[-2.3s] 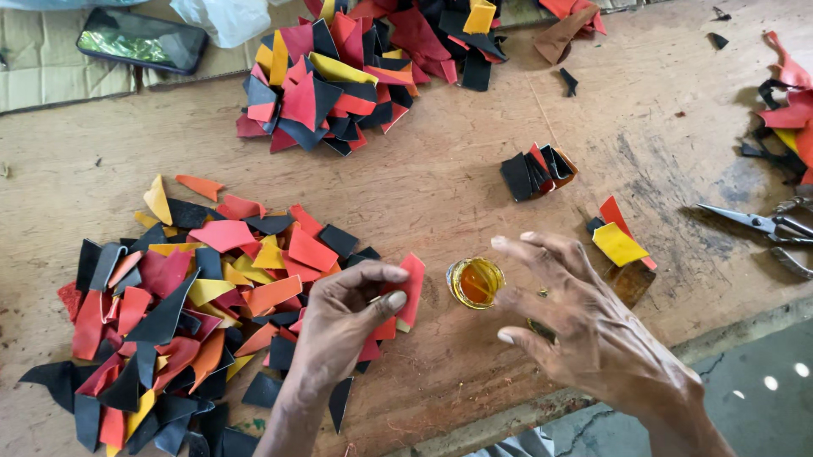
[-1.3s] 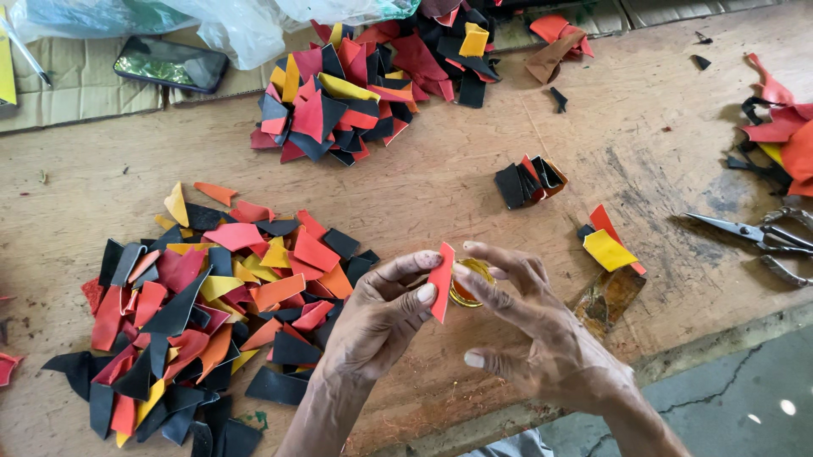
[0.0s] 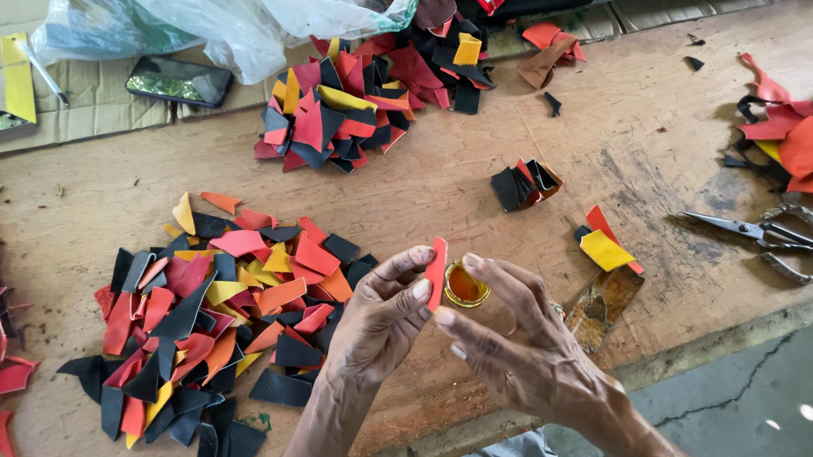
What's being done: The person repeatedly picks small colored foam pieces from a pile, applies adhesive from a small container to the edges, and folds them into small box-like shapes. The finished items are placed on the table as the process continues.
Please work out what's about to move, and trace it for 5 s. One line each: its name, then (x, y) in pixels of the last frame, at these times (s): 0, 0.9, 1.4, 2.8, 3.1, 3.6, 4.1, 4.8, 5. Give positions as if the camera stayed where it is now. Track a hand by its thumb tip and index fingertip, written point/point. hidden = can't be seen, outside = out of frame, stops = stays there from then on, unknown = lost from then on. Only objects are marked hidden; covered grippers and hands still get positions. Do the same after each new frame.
red tapered foam piece: (437, 273) (415, 280) (430, 285) (445, 282) (472, 204) (515, 177) (519, 182) (502, 191) (502, 191)
left hand: (420, 285)/(426, 257) (409, 285)/(404, 262) (420, 281)/(419, 258) (439, 281)/(437, 257) (463, 219)/(468, 207) (505, 198)/(514, 187) (495, 206)/(519, 191) (360, 231)/(372, 215) (331, 271)/(346, 246)
right hand: (459, 352)/(441, 317) (510, 292)/(489, 286) (466, 356)/(457, 267) (496, 283)/(490, 220) (565, 266)/(580, 206) (582, 258)/(601, 203) (575, 263)/(589, 208) (522, 310)/(532, 238) (492, 332)/(492, 261)

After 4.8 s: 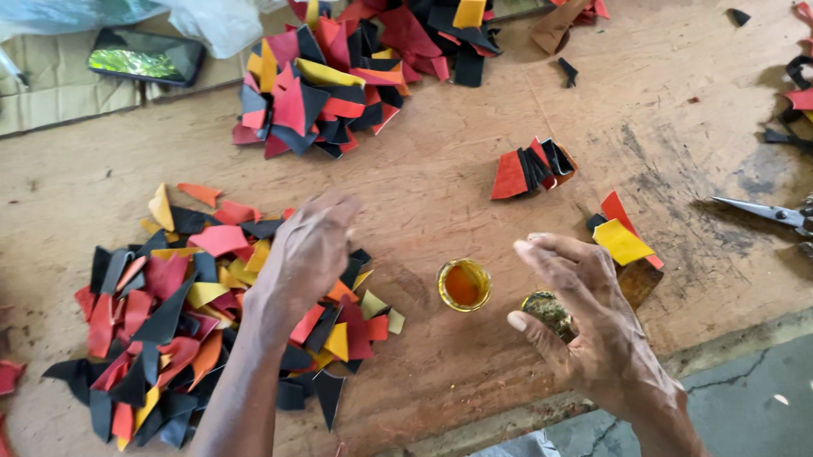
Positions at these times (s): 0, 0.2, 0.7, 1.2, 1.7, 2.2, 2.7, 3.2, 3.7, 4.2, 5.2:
black rectangular foam piece: (328, 245) (328, 245) (328, 245) (328, 245) (328, 245) (384, 250) (404, 277) (423, 300) (425, 301) (410, 283) (422, 292)
left hand: (343, 229)/(357, 211) (316, 271)/(331, 243) (347, 305)/(347, 270) (354, 300)/(342, 231) (352, 263)/(339, 227) (375, 257)/(369, 243) (391, 290)/(393, 262) (402, 317)/(411, 276) (404, 314)/(411, 275) (396, 294)/(404, 261) (407, 297)/(407, 261)
right hand: (514, 320)/(525, 242) (481, 344)/(480, 268) (473, 345)/(472, 272) (476, 362)/(472, 291) (471, 355)/(467, 293) (455, 334)/(451, 266) (476, 354)/(478, 305) (443, 396)/(435, 285) (442, 384)/(436, 289) (451, 397)/(461, 303) (449, 359)/(439, 305)

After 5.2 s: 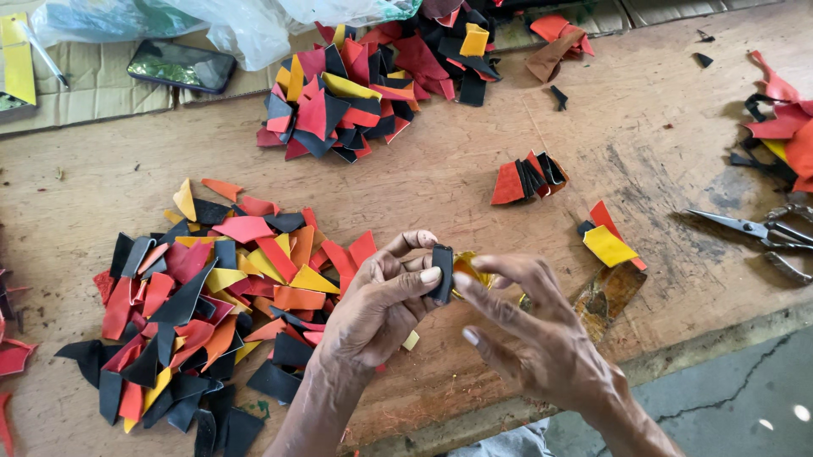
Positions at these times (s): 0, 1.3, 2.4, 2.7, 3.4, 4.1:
black rectangular foam piece: (441, 273) (455, 246) (518, 188) (511, 186) stops
red foam strip: (339, 260) (339, 260) (339, 260) (339, 260) (345, 257) (428, 278)
left hand: (431, 271)/(429, 242) (451, 252)/(444, 230) (495, 199)/(521, 188) (476, 193)/(484, 170) (372, 252)/(362, 239) (416, 290)/(422, 254)
right hand: (465, 336)/(462, 275) (520, 257)/(528, 207) (574, 253)/(597, 203) (546, 283)/(563, 219) (470, 324)/(465, 268) (499, 343)/(503, 267)

